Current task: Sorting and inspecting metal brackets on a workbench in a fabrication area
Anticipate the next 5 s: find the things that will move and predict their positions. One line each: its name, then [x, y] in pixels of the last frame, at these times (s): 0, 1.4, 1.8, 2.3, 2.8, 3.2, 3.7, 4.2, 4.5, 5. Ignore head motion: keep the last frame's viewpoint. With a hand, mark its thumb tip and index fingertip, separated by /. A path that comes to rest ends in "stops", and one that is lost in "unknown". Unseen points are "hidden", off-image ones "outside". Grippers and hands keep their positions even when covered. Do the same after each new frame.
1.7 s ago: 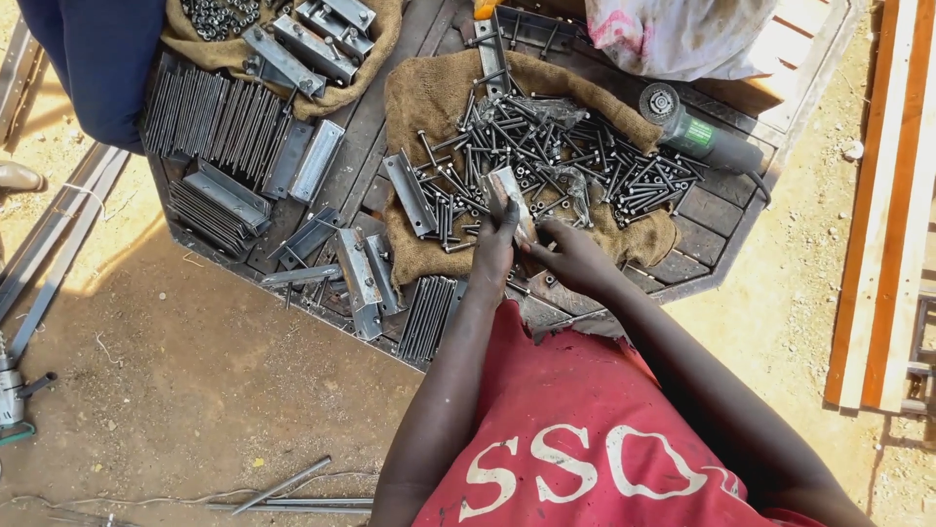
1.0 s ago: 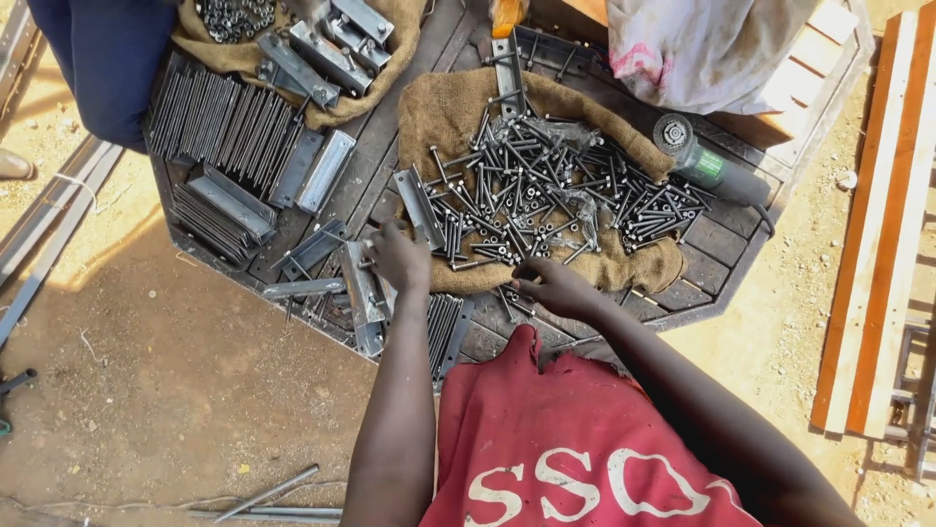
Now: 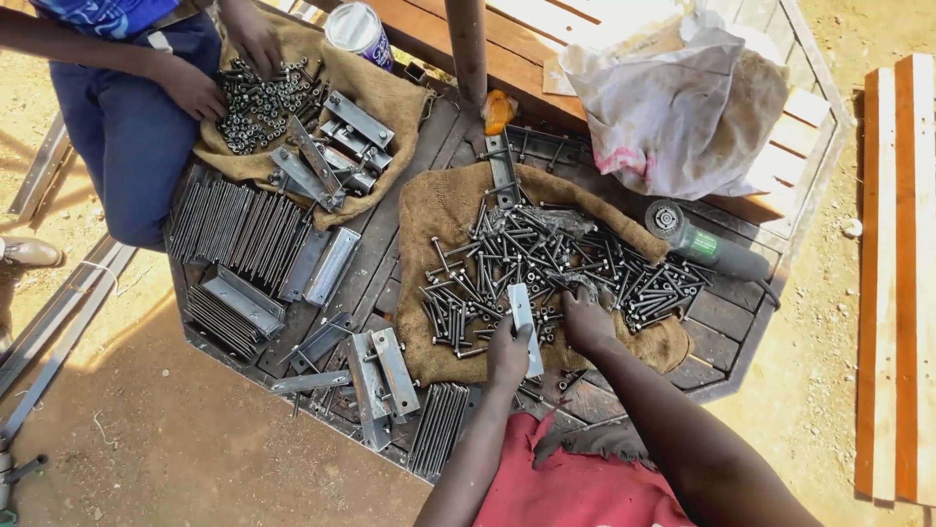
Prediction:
steel angle bracket: [525, 329] [563, 313] [601, 346] [609, 352] [574, 305] [572, 278] [560, 266] [560, 302] [535, 328] [493, 343]
left hand: [528, 322]/[525, 320] [543, 289]/[556, 286] [608, 330]/[609, 317] [624, 341]/[631, 332] [569, 303]/[569, 295] [568, 272]/[567, 266] [563, 278]/[560, 281] [555, 299]/[559, 303] [538, 327]/[539, 324] [436, 340]/[423, 339]
right hand: [572, 324]/[565, 311] [598, 313]/[599, 280] [618, 316]/[627, 308] [596, 325]/[610, 298] [656, 304]/[652, 285] [647, 305]/[654, 300] [620, 311]/[625, 299] [591, 355]/[594, 337] [574, 372]/[572, 362] [573, 378]/[574, 368]

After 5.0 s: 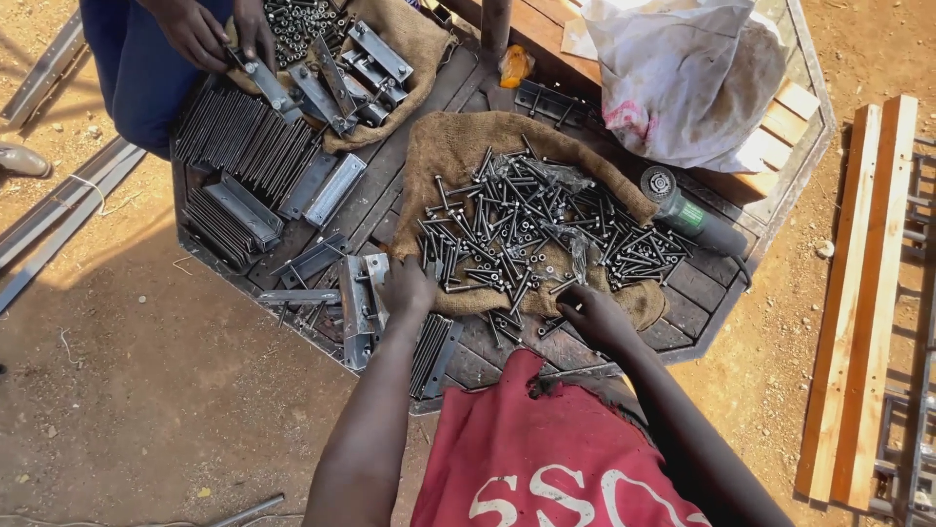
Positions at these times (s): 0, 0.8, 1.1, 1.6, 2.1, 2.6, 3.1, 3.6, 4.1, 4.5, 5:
steel angle bracket: [484, 277] [426, 294] stops
blue-grey steel angle bracket: [335, 190] [335, 190] [355, 185] [366, 187] [475, 225] [481, 231] stops
shiny steel angle bracket: hidden hidden hidden hidden [508, 238] [530, 304] [517, 313] [543, 267] [499, 290] [530, 265] [549, 288]
left hand: [430, 265]/[417, 266] [361, 196]/[321, 168] [370, 197]/[329, 187] [350, 186]/[332, 170] [520, 249]/[504, 223] [525, 295]/[518, 282] [528, 300]/[503, 297] [565, 246]/[547, 251] [497, 265]/[496, 273] [528, 265]/[525, 258] [549, 272]/[550, 267]
right hand: [556, 309]/[557, 303] [518, 278]/[519, 280] [507, 273]/[509, 273] [520, 265]/[520, 265] [541, 212]/[526, 225] [529, 304]/[527, 295] [529, 320]/[533, 320] [556, 251]/[544, 255] [564, 285]/[559, 282] [566, 243]/[564, 237] [559, 260]/[562, 255]

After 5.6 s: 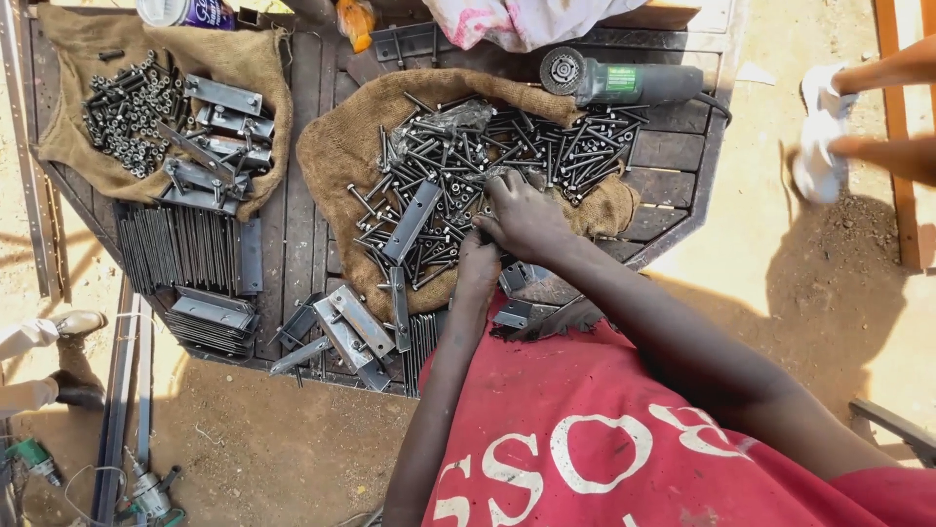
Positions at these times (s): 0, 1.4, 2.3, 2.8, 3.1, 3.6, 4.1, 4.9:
shiny steel angle bracket: [500, 249] [480, 235] [384, 305] [380, 295] [383, 293] [364, 303] [307, 306] [323, 294]
left hand: [513, 225]/[514, 219] [471, 235]/[476, 239] [475, 302]/[470, 321] [395, 309]/[399, 317] [393, 301]/[383, 318] [378, 325]/[357, 324] [334, 312]/[321, 318] [432, 252]/[426, 258]
right hand: [478, 222]/[491, 197] [509, 277]/[502, 252] [528, 269]/[530, 262] [546, 247]/[548, 240] [524, 253]/[523, 249] [534, 258]/[537, 252] [525, 257]/[527, 252] [544, 235]/[545, 231]

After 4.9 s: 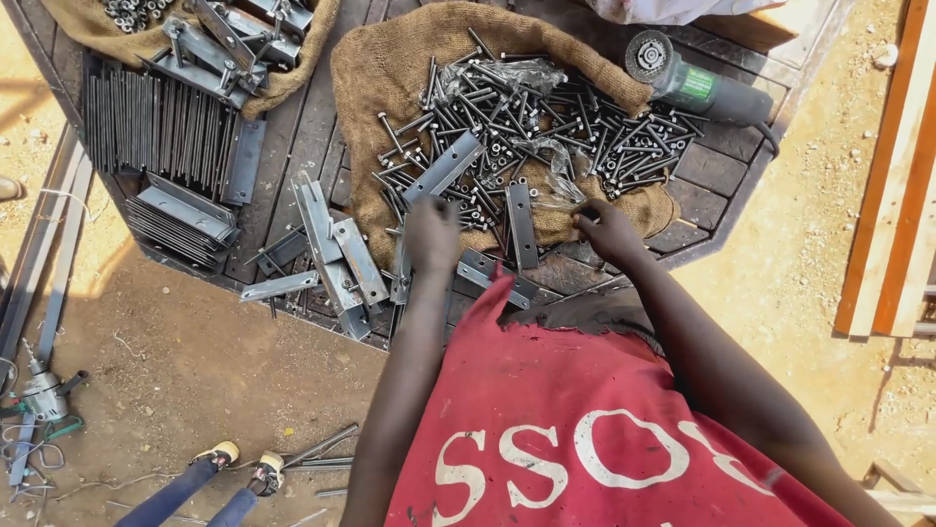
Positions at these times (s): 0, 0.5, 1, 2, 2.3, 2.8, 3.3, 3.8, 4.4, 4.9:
steel angle bracket with black writing: [522, 225] [508, 225] [487, 223] [546, 243] [569, 253] [589, 221] [586, 184] [572, 201] [539, 213] [457, 244]
long steel bolt: hidden hidden [592, 185] [568, 236] [561, 245] [578, 200] [567, 175] [554, 189] [523, 199] [445, 235]
left hand: [457, 206]/[448, 211] [501, 238]/[496, 235] [494, 220]/[482, 219] [543, 237]/[539, 214] [576, 252]/[571, 234] [590, 223]/[581, 214] [589, 190]/[571, 186] [572, 199]/[562, 199] [538, 213]/[532, 211] [454, 252]/[451, 243]
right hand: [574, 218]/[573, 214] [633, 194]/[638, 174] [597, 190]/[588, 192] [564, 240]/[562, 226] [573, 247]/[578, 234] [643, 178]/[641, 164] [653, 198]/[656, 180] [654, 174]/[652, 167] [580, 266]/[572, 257] [531, 282]/[531, 263]

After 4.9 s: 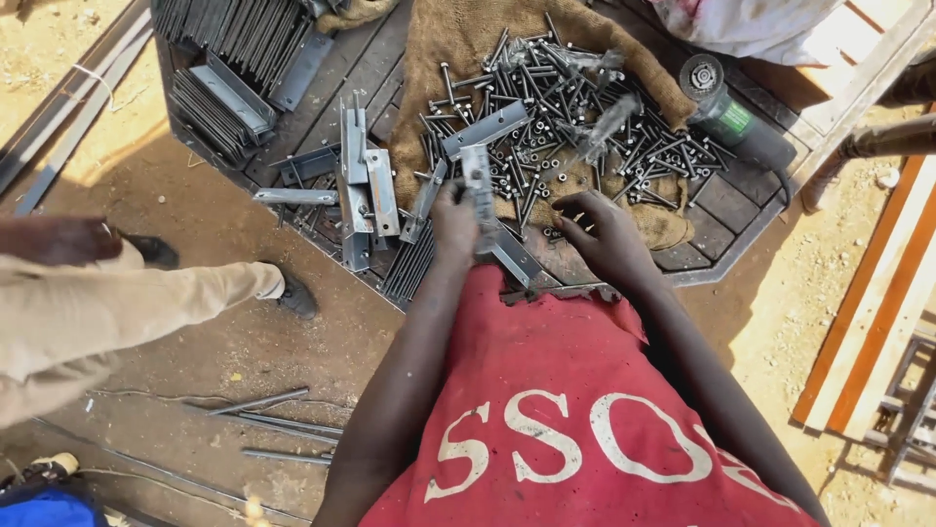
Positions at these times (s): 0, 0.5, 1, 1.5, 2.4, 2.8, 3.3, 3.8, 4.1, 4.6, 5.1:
steel angle bracket with black writing: [478, 198] [405, 197] [399, 203] stops
grey steel angle bracket: [512, 256] [512, 256] [512, 256] [512, 256] [506, 254] [500, 223] [395, 232] [524, 226] [557, 240] [566, 243] [571, 257]
long steel bolt: hidden hidden hidden hidden [568, 198] [581, 198] [591, 214] [586, 215] [587, 224] [582, 236] [557, 231]
left hand: [479, 192]/[478, 185] [423, 181]/[420, 172] [487, 205]/[478, 195] [486, 204]/[473, 204] [502, 241]/[494, 243] [482, 218]/[474, 225] [299, 226]/[372, 147] [499, 217]/[489, 213] [560, 232]/[550, 212] [564, 234]/[557, 223] [567, 230]/[548, 220]
right hand: [552, 218]/[556, 203] [550, 216]/[553, 210] [558, 236]/[557, 233] [543, 202]/[536, 193] [570, 210]/[575, 228] [588, 210]/[579, 219] [598, 230]/[589, 239] [598, 239]/[589, 230] [598, 242]/[594, 223] [585, 250]/[599, 234] [580, 244]/[591, 211]

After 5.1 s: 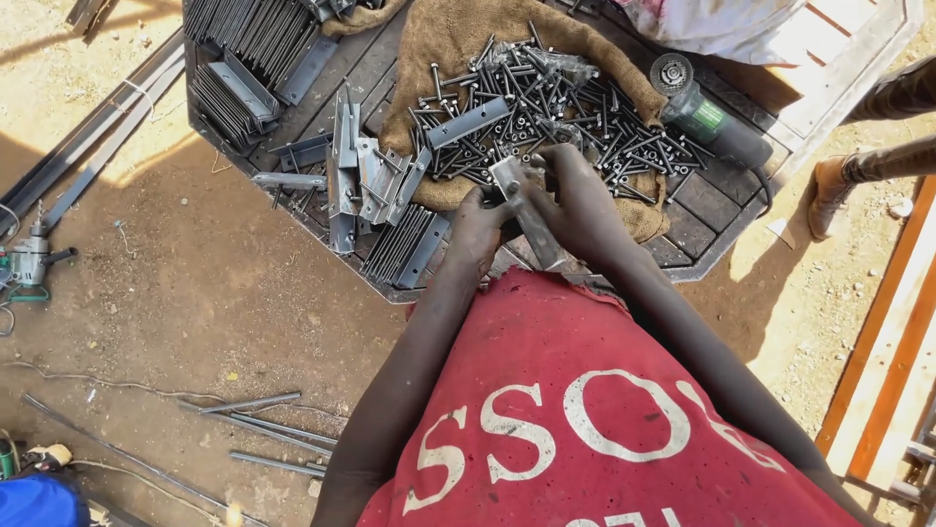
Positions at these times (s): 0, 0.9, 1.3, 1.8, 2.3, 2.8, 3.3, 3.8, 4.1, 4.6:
grey steel angle bracket: [526, 212] [499, 187] [456, 203] [348, 209] [355, 202] [356, 218] stops
long steel bolt: [513, 187] [495, 183] [444, 186] hidden hidden hidden hidden hidden hidden hidden
left hand: [528, 193]/[513, 186] [503, 183]/[494, 185] [450, 188]/[441, 190] [347, 214]/[343, 209] [365, 207]/[342, 196] [424, 185]/[424, 183] [465, 176]/[465, 170] [472, 181]/[469, 161] [437, 218]/[433, 212] [383, 232]/[376, 229]
right hand: [527, 190]/[539, 158] [526, 222]/[519, 201] [526, 221]/[523, 199] [511, 213]/[512, 201] [514, 208]/[517, 198] [535, 196]/[536, 194] [533, 172]/[544, 168] [521, 161]/[521, 161] [489, 161]/[510, 156] [509, 169]/[511, 177]

